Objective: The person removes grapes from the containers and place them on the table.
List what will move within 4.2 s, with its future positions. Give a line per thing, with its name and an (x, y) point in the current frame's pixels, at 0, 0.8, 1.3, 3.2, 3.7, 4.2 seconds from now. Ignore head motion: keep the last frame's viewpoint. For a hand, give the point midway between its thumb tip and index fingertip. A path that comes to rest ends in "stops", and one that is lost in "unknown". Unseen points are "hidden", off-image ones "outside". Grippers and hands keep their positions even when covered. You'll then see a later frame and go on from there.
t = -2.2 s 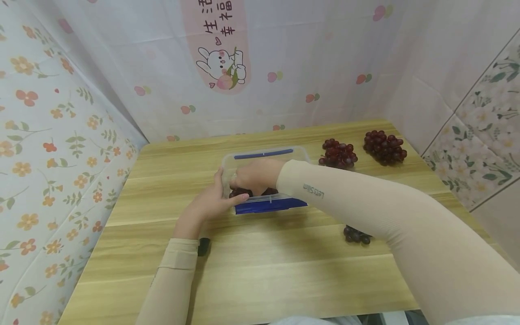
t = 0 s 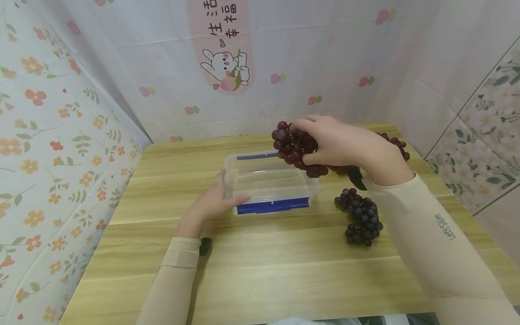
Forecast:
dark red grape bunch: (299, 149) (375, 160) (410, 175) (414, 203) (416, 205) (418, 206)
right hand: (299, 146) (376, 155) (417, 167) (412, 193) unknown

